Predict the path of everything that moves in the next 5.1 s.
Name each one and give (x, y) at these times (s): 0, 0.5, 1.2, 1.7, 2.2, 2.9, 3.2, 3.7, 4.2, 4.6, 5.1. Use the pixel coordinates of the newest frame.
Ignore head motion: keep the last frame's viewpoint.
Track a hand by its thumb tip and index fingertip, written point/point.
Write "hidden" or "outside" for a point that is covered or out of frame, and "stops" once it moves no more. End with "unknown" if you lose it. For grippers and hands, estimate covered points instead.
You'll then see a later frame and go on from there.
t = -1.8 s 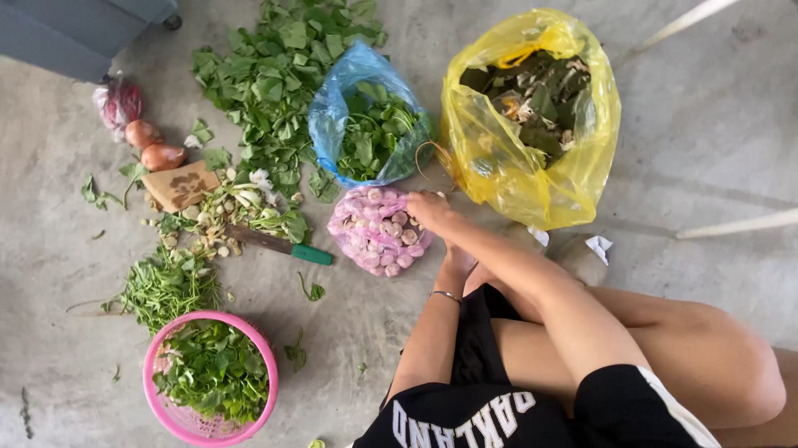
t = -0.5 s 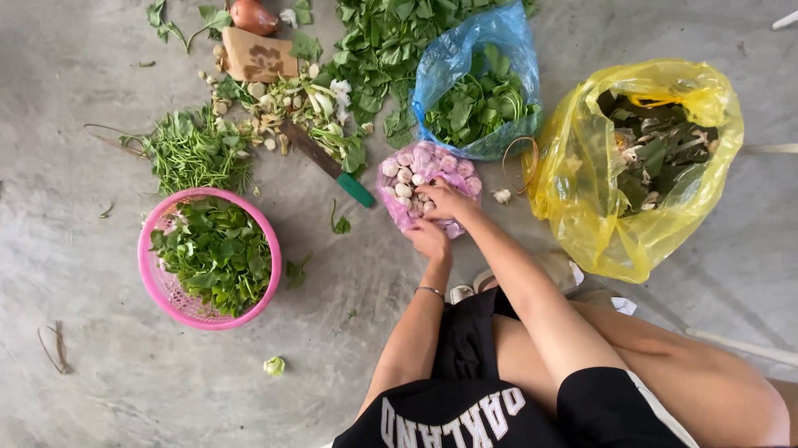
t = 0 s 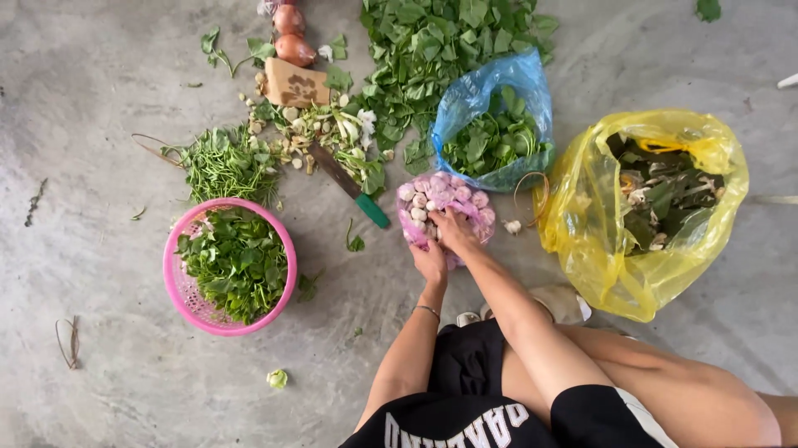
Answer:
pink mesh bag of garlic: (445, 217) (434, 226) (426, 230) (434, 241) (440, 247) stops
small garlic clove: hidden hidden hidden (472, 232) (535, 205) (689, 239) (670, 239) (645, 244) hidden hidden hidden
left hand: (430, 237)/(424, 242) (425, 226)/(421, 215) (454, 256)/(448, 255) (459, 229)/(466, 223) (524, 199)/(528, 191) (673, 231)/(678, 231) (658, 230)/(659, 237) (639, 250)/(639, 244) (618, 253)/(620, 242) (631, 248)/(625, 249) (627, 247)/(619, 249)
right hand: (438, 242)/(430, 212) (439, 228)/(433, 210) (473, 255)/(471, 255) (484, 230)/(482, 225) (544, 215)/(544, 207) (709, 254)/(714, 250) (682, 251)/(683, 242) (655, 251)/(660, 247) (645, 256)/(649, 248) (639, 247)/(649, 249) (635, 240)/(634, 249)

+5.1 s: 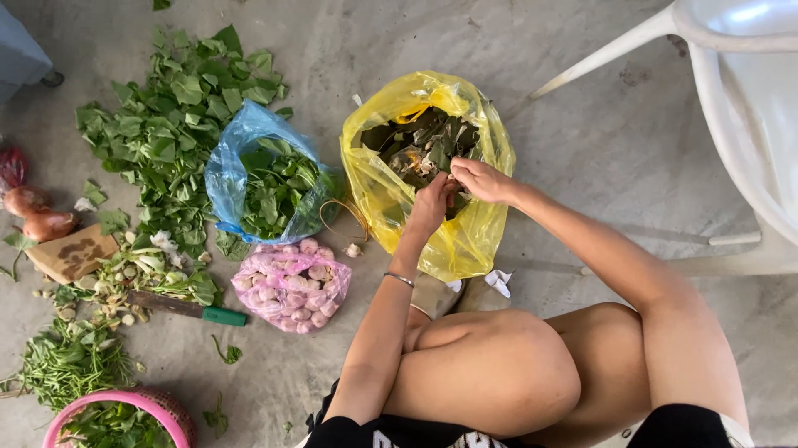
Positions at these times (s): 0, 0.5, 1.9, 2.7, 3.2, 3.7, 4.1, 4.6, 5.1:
small garlic clove: hidden (447, 168) (468, 165) (469, 157) (465, 159) (463, 157) (465, 158) stops
left hand: (451, 182)/(449, 186) (448, 173)/(446, 171) (464, 167)/(462, 161) (465, 160)/(464, 155) (460, 162)/(459, 156) (460, 162)/(458, 156) (465, 162)/(461, 158) (463, 168)/(455, 167) (453, 174)/(446, 177)
right hand: (453, 172)/(460, 178) (455, 173)/(452, 163) (472, 171)/(474, 168) (477, 159)/(470, 155) (472, 164)/(468, 161) (472, 158)/(462, 154) (471, 167)/(462, 157) (470, 170)/(462, 166) (482, 173)/(482, 173)

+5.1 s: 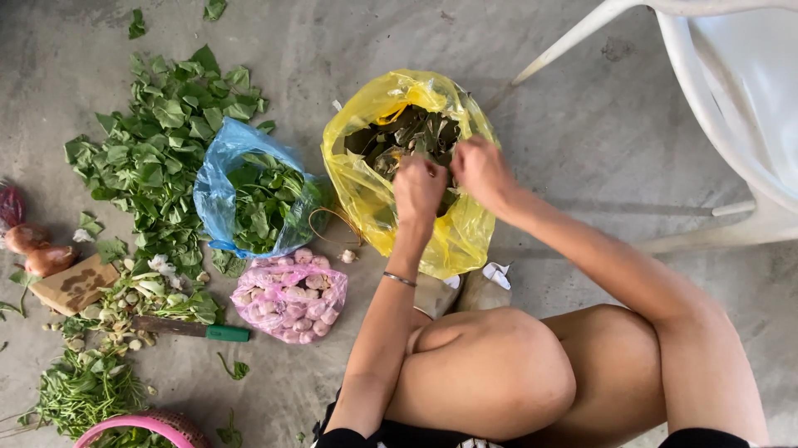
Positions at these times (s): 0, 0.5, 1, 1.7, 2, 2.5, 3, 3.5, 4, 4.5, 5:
small garlic clove: (444, 152) (448, 154) (449, 151) (451, 146) (452, 145) (451, 157) (454, 166) (450, 172) (453, 167) stops
left hand: (433, 163)/(426, 167) (437, 153)/(439, 148) (443, 164)/(440, 166) (435, 152)/(437, 150) (444, 152)/(444, 140) (443, 160)/(452, 161) (449, 167)/(457, 173) (446, 171)/(455, 182) (444, 174)/(447, 185) (450, 164)/(449, 160) (452, 168)/(451, 165)
right hand: (461, 159)/(461, 159) (451, 156)/(450, 160) (446, 162)/(455, 162) (464, 137)/(459, 154) (458, 147)/(451, 155) (456, 152)/(450, 142) (459, 166)/(453, 159) (455, 172)/(449, 167) (479, 141)/(471, 145) (461, 163)/(459, 163) (462, 170)/(462, 168)

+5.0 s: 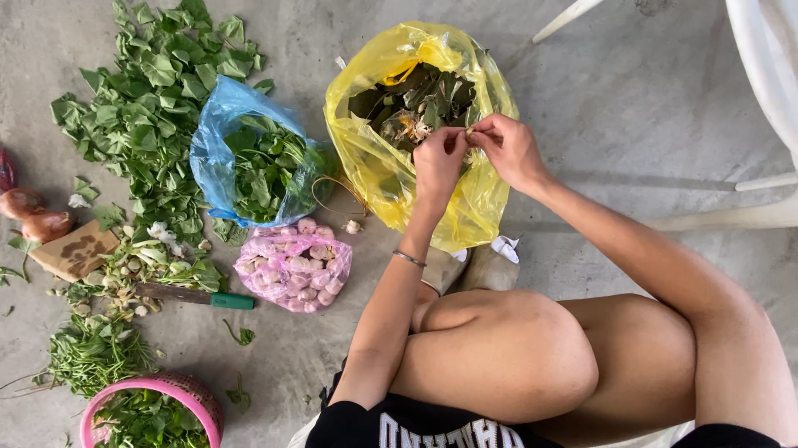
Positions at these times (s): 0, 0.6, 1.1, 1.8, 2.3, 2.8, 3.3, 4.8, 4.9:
small garlic clove: (469, 131) (484, 121) (473, 129) (471, 130) (468, 123) (472, 112) (468, 119) stops
right hand: (473, 135)/(473, 132) (491, 116)/(481, 114) (483, 125)/(477, 124) (475, 134)/(474, 123) (473, 128)/(464, 123) (487, 109)/(472, 112) (474, 121)/(465, 113) stops

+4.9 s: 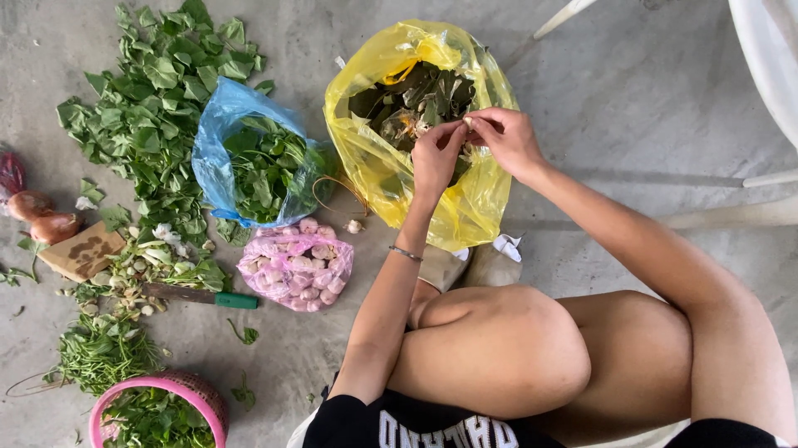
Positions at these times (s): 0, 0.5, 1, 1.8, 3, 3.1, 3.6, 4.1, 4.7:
yellow plastic bag of scraps: (420, 131) (420, 131) (420, 131) (420, 131) (420, 131) (420, 131) (510, 229) (666, 351) (645, 347)
left hand: (462, 127)/(460, 122) (460, 131)/(457, 131) (449, 134)/(446, 141) (370, 162)/(371, 161) (399, 181)/(389, 171) (435, 180)/(426, 153) (527, 222)/(529, 213) (618, 384)/(627, 376) (471, 318)/(469, 307)
right hand: (473, 120)/(465, 117) (468, 132)/(462, 126) (481, 113)/(468, 108) (455, 150)/(445, 148) (592, 257)/(597, 237) (618, 273)/(626, 252) (657, 337)/(664, 316) (681, 352)/(689, 350) (589, 329)/(597, 316)

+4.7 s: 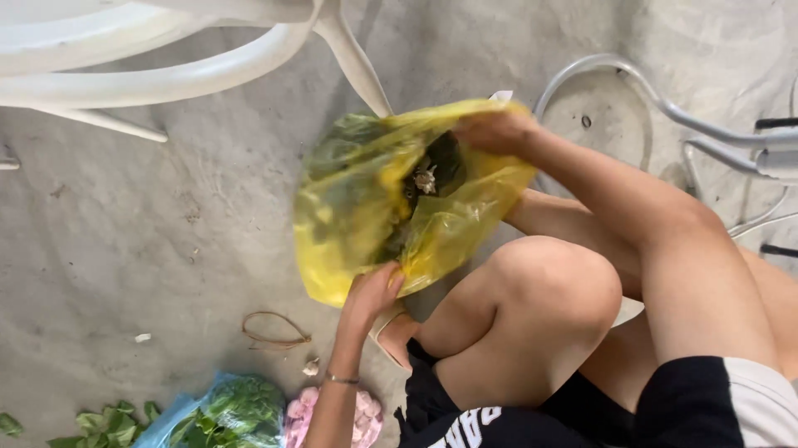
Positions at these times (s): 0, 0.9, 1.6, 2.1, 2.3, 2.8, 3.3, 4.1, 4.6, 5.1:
yellow plastic bag of scraps: (405, 199) (423, 180) (427, 145) (447, 141) (449, 148) (432, 156) (437, 157) (431, 168) (428, 166) (413, 169)
left hand: (403, 277)/(399, 269) (330, 186)/(305, 158) (389, 195)/(392, 165) (390, 181)/(386, 157) (396, 165)/(390, 145) (510, 179)/(504, 163) (449, 115)/(441, 105) (366, 214)/(386, 182) (390, 214)/(369, 171) (378, 224)/(366, 185)
right hand: (473, 148)/(464, 134) (530, 148)/(516, 141) (459, 105)/(454, 79) (483, 85)/(485, 86) (491, 90)/(492, 93) (497, 99)/(499, 81) (471, 105)/(471, 92) (498, 145)/(484, 92) (447, 190)/(409, 169) (472, 200)/(427, 173)

